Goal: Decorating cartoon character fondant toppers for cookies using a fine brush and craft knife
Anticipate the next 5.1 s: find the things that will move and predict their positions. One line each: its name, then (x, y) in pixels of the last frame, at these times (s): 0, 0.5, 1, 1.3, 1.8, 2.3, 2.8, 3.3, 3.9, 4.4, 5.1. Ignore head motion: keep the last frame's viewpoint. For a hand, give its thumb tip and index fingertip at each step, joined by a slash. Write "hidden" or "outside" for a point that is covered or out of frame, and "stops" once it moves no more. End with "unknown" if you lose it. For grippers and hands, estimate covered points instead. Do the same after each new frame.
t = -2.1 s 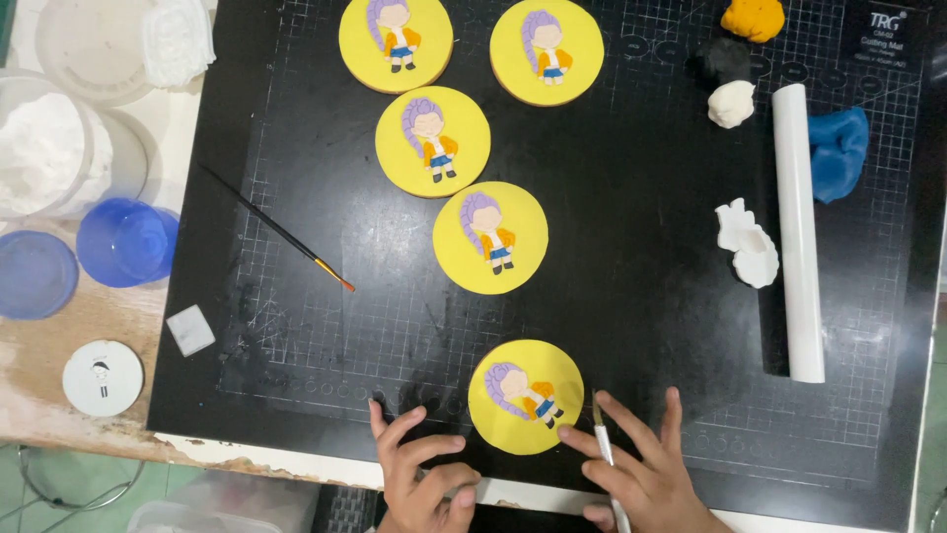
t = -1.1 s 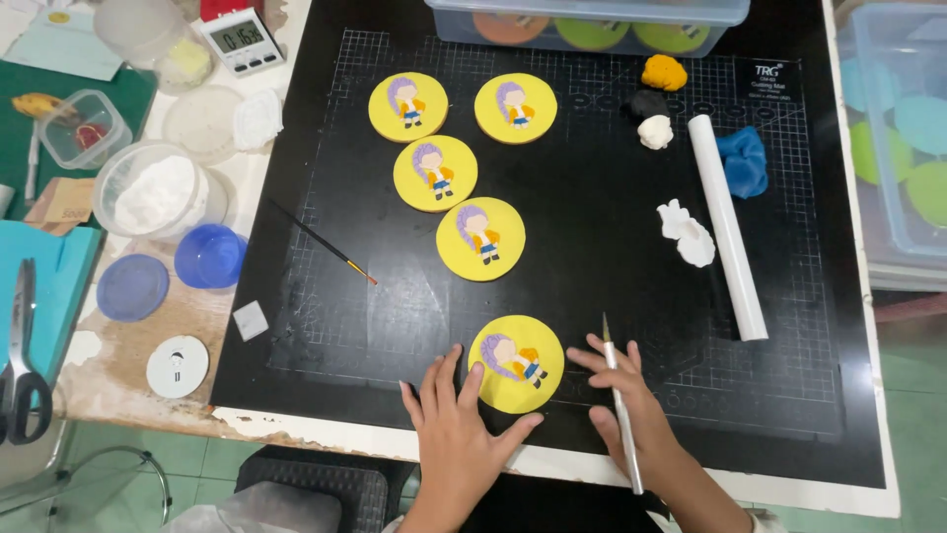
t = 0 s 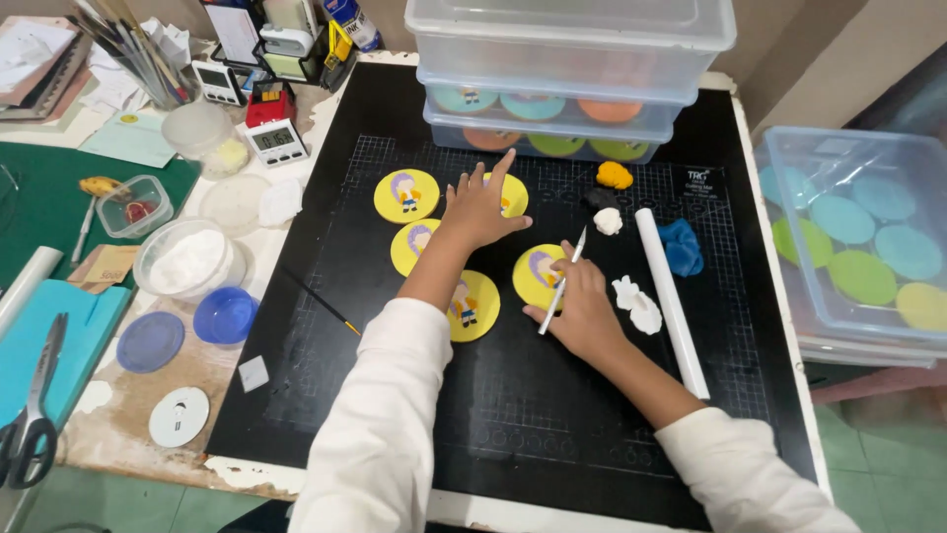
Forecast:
yellow fondant topper, girl with black shoes: (547, 277) (532, 266) stops
yellow fondant topper, girl without shoes: (500, 197) (499, 199) (498, 202) (500, 262) (458, 416) (455, 414) (460, 417) (465, 410) stops
silver craft knife: (562, 281) (581, 287) (576, 355) (576, 379) stops
fine black paintbrush: (323, 303) (323, 303) (323, 303) (323, 303) (323, 303) (289, 290) (596, 459) (570, 479) (613, 455) (550, 410) (544, 410)
left hand: (529, 223)/(511, 153) (522, 226)/(512, 160) (525, 218)/(521, 153) (523, 303)/(515, 220) (487, 453)/(464, 398) (463, 469)/(417, 396) (469, 469)/(436, 403) (478, 476)/(427, 419) (436, 455)/(434, 445) (424, 458)/(426, 452) (428, 457)/(431, 453)
right hand: (528, 314)/(554, 271) (558, 296)/(565, 279) (589, 357)/(574, 326) (584, 367)/(573, 327) (390, 330)/(393, 318) (321, 310)/(330, 306) (513, 448)/(523, 452) (496, 463)/(503, 465) (546, 454)/(558, 424) (539, 463)/(558, 380) (495, 468)/(491, 450)

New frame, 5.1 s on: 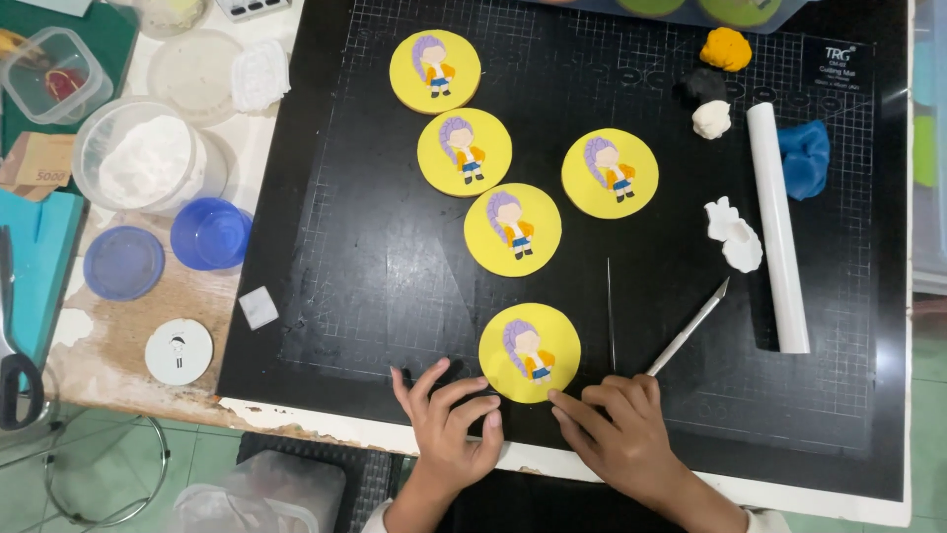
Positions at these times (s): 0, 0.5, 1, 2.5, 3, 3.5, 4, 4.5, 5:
yellow fondant topper, girl without shoes: (530, 352) (530, 352) (530, 352) (532, 364) (520, 371) stops
silver craft knife: (688, 329) (688, 329) (688, 329) (725, 417) (619, 486) (572, 457) (566, 456) stops
left hand: (492, 407)/(494, 403) (489, 404)/(500, 401) (488, 405)/(500, 405) (540, 415)/(531, 361) (523, 433)/(510, 408) (527, 439)/(520, 420) (528, 436)/(522, 413) (528, 436)/(523, 408) (523, 424)/(511, 405)
right hand: (560, 411)/(560, 396) (556, 409)/(555, 396) (556, 409)/(546, 387) (729, 375)/(745, 385) (621, 496)/(605, 463) (556, 454)/(567, 450) (551, 451)/(561, 446) stops

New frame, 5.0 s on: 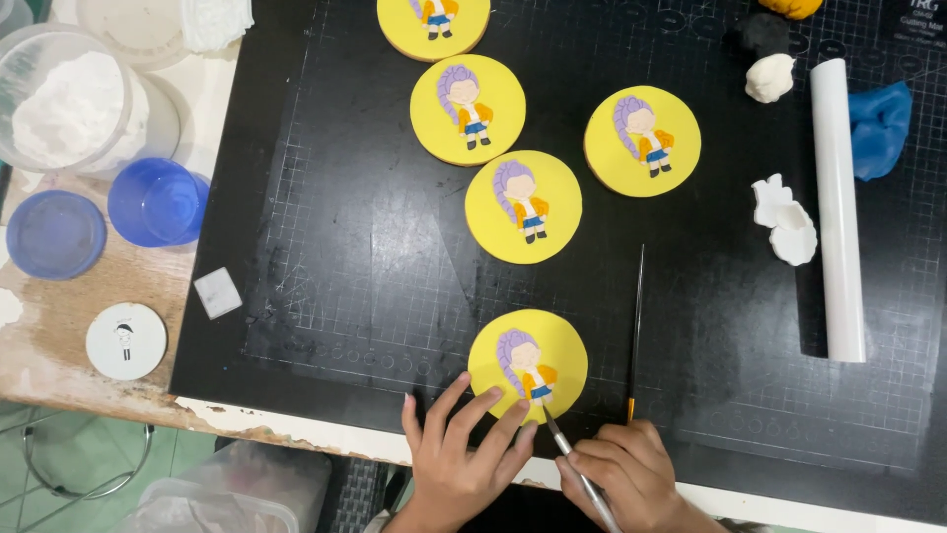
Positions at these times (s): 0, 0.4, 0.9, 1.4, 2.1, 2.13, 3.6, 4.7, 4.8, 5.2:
left hand: (533, 427)/(520, 407) (532, 427)/(524, 406) (530, 424)/(532, 410) (528, 422)/(530, 416) (527, 424)/(534, 409) (526, 423)/(534, 409) (518, 431)/(531, 414) (511, 432)/(521, 413) stops
right hand: (559, 462)/(573, 459) (561, 464)/(576, 461) (559, 467)/(573, 462) (566, 466)/(578, 463) (558, 465)/(571, 461) (557, 465)/(571, 461) (552, 471)/(566, 476) (567, 479)/(570, 459) (566, 478)/(569, 458) (563, 470)/(564, 449)

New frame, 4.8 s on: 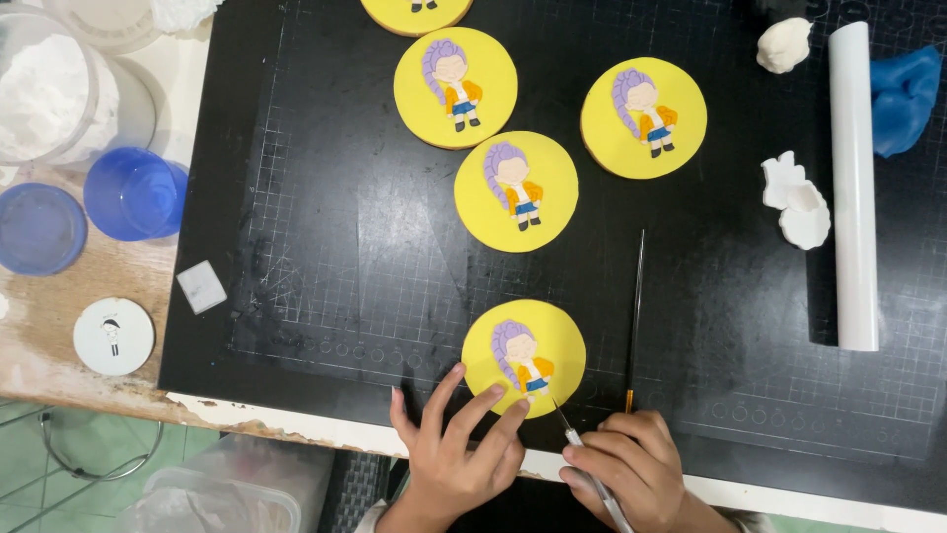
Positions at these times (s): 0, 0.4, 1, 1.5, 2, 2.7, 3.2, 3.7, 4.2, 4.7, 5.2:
silver craft knife: (596, 474) (587, 470) (581, 468) (579, 467) (577, 468) (594, 469) (581, 467) (579, 469) (578, 470) (596, 465) (578, 467)
right hand: (564, 470)/(568, 450) (561, 462)/(563, 440) (555, 466)/(558, 449) (552, 465)/(556, 446) (549, 466)/(553, 445) (565, 457)/(566, 443) (556, 452)/(557, 440) (553, 451)/(556, 441) (552, 451)/(553, 441) (564, 452)/(574, 443) (549, 455)/(556, 434)

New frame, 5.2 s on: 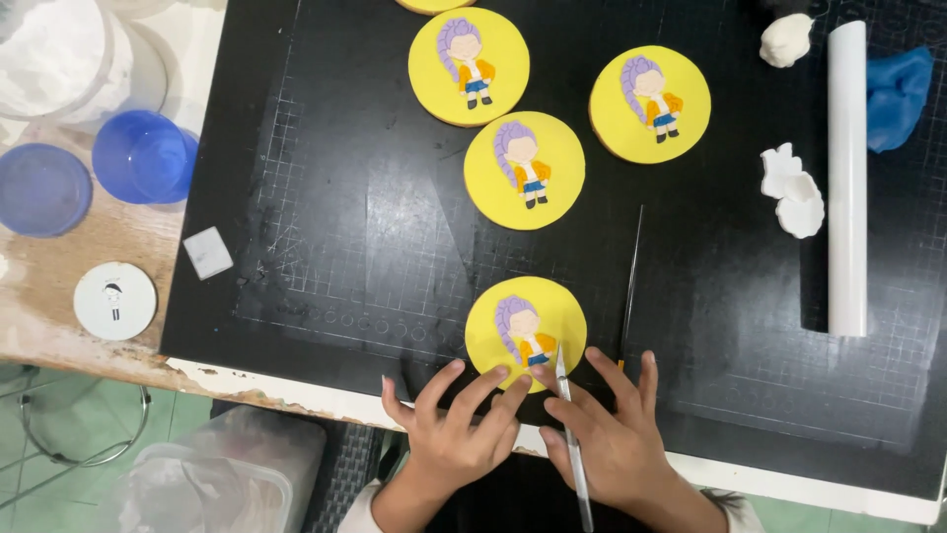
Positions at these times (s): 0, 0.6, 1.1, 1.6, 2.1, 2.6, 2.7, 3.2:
silver craft knife: (573, 438) (586, 439) (586, 439) (590, 440) (579, 448) (694, 456) (755, 465) (710, 307)
left hand: (505, 398)/(524, 382) (507, 397)/(524, 379) (507, 397)/(526, 375) (500, 401)/(521, 374) (505, 396)/(525, 378) (499, 403)/(517, 381) (494, 404)/(510, 386) (531, 430)/(520, 370)
right hand: (544, 427)/(552, 406) (557, 427)/(558, 404) (557, 426)/(558, 402) (559, 428)/(563, 403) (552, 433)/(558, 421) (665, 442)/(675, 424) (717, 433)/(725, 406) (723, 303)/(708, 279)

